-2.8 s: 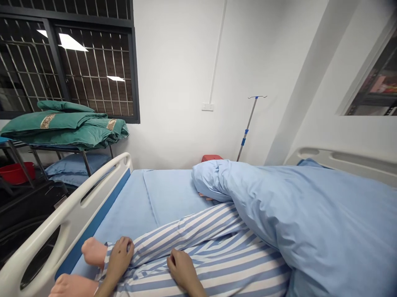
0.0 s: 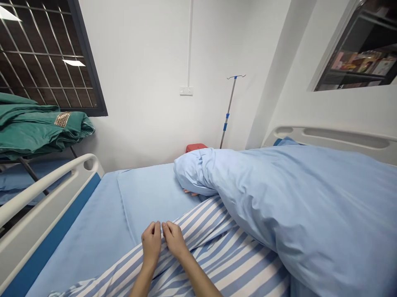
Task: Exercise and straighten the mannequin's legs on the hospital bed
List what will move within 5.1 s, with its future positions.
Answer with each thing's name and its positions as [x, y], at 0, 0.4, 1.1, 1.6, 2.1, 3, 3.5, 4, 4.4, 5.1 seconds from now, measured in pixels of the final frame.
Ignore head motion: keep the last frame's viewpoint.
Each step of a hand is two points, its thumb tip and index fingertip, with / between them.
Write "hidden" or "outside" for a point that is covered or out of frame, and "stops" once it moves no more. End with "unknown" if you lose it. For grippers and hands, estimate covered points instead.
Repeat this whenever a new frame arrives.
mannequin in striped pajamas: [211, 252] [217, 248] [198, 259] [188, 270] [190, 271] [202, 257] [207, 253] [199, 258] [187, 283] [178, 292]
left hand: [158, 222]/[157, 235] [181, 214]/[181, 223] [98, 267]/[96, 278] [76, 266]/[81, 267] [101, 259]/[102, 270] [149, 230]/[148, 239] [171, 213]/[170, 221] [157, 238]/[158, 243] outside [81, 281]/[81, 295]
right hand: [165, 220]/[167, 233] [186, 212]/[186, 223] [148, 239]/[147, 247] [78, 269]/[80, 285] [112, 245]/[110, 259] [155, 229]/[154, 240] [177, 216]/[175, 224] [181, 214]/[180, 222] [149, 262]/[148, 272] outside

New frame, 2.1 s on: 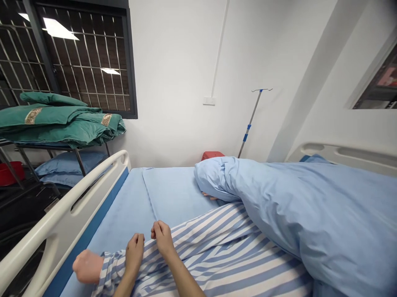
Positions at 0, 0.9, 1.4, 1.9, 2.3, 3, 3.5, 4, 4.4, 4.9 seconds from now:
mannequin in striped pajamas: [217, 254] [226, 247] [231, 245] [222, 248] [215, 263] [208, 266] [209, 250] [222, 247] [228, 245] [232, 244]
left hand: [144, 231]/[145, 240] [179, 218]/[178, 224] [197, 207]/[197, 214] [187, 225]/[187, 229] [138, 277]/[138, 287] [134, 242]/[134, 252] [139, 231]/[139, 240] [167, 220]/[168, 228] [187, 214]/[187, 221] [199, 214]/[198, 220]
right hand: [155, 221]/[152, 232] [185, 217]/[183, 226] [203, 210]/[201, 217] [206, 210]/[204, 217] [181, 241]/[180, 249] [145, 273]/[143, 287] [146, 228]/[144, 238] [173, 219]/[172, 228] [191, 214]/[191, 223] [206, 209]/[205, 216]

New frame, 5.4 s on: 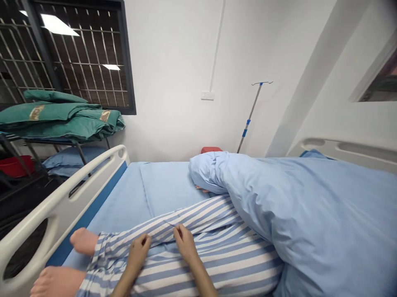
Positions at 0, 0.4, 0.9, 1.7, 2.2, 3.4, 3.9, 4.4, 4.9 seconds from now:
mannequin in striped pajamas: [198, 244] [188, 257] [188, 260] [187, 257] [188, 260] [185, 259] [186, 250] [185, 253] [185, 256]
left hand: [150, 237]/[149, 246] [115, 279]/[120, 277] outside outside/[75, 290] outside [115, 268]/[119, 264] [118, 256]/[123, 255] [123, 255]/[127, 252] [129, 255]/[130, 262]
right hand: [176, 227]/[177, 236] outside/[131, 277] outside/[105, 278] outside/[102, 271] outside/[98, 271] [106, 265]/[105, 276] [125, 251]/[120, 262] [129, 246]/[124, 261] [141, 244]/[138, 258]

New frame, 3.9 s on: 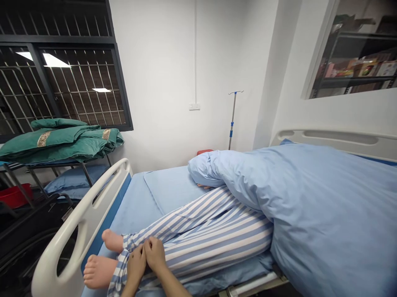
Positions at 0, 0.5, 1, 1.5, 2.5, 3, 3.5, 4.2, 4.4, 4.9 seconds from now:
mannequin in striped pajamas: [198, 231] [198, 234] [199, 234] [200, 234] [202, 235] [203, 231] [204, 232] [207, 230] [207, 229] [210, 228]
left hand: [144, 245]/[147, 246] [146, 246]/[149, 245] [152, 244]/[154, 250] [154, 228]/[154, 238] unknown
right hand: [149, 239]/[146, 250] [152, 235]/[150, 247] [162, 229]/[161, 241] [167, 232]/[165, 242] [174, 229]/[172, 239] [181, 223]/[181, 233] [185, 221]/[183, 232] [193, 222]/[193, 232] stops

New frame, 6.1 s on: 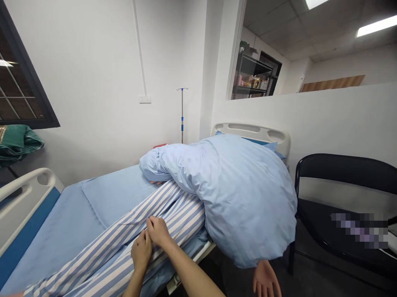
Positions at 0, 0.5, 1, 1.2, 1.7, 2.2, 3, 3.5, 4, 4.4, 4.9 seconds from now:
mannequin in striped pajamas: [155, 229] [157, 227] [157, 228] [157, 229] [157, 228] [158, 228] [160, 227] [155, 230] [150, 235] [147, 238] [144, 242]
left hand: [146, 233]/[149, 236] [153, 218]/[156, 227] [153, 226]/[156, 232] [154, 226]/[157, 233] [158, 212]/[160, 220] [161, 220]/[165, 224] [163, 212]/[167, 219] [166, 221]/[168, 220] [168, 222]/[170, 227] [86, 273]/[85, 286] outside
right hand: [149, 221]/[149, 230] [157, 215]/[157, 226] [157, 214]/[159, 224] [157, 211]/[159, 221] [162, 212]/[162, 221] [164, 211]/[167, 219] [168, 209]/[169, 217] [164, 208]/[165, 215] [169, 209]/[172, 217] [169, 211]/[172, 219] [160, 218]/[162, 224]

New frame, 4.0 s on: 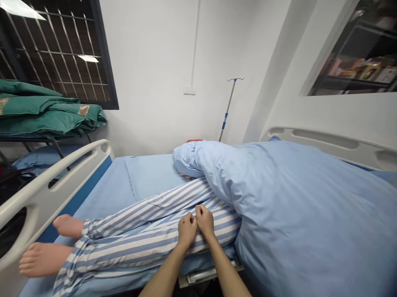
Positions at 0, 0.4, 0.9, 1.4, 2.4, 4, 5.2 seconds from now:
mannequin in striped pajamas: [174, 223] [170, 224] [167, 226] [167, 228] [167, 228] [167, 224] [170, 223]
left hand: [192, 218]/[194, 224] [121, 229]/[119, 238] [101, 237]/[103, 238] [96, 243]/[103, 234] [98, 244]/[103, 234] unknown
right hand: [197, 206]/[198, 215] [196, 208]/[197, 217] [185, 211]/[186, 218] [92, 235]/[91, 243] [103, 231]/[100, 240] [106, 232]/[107, 240] [118, 224]/[114, 235]

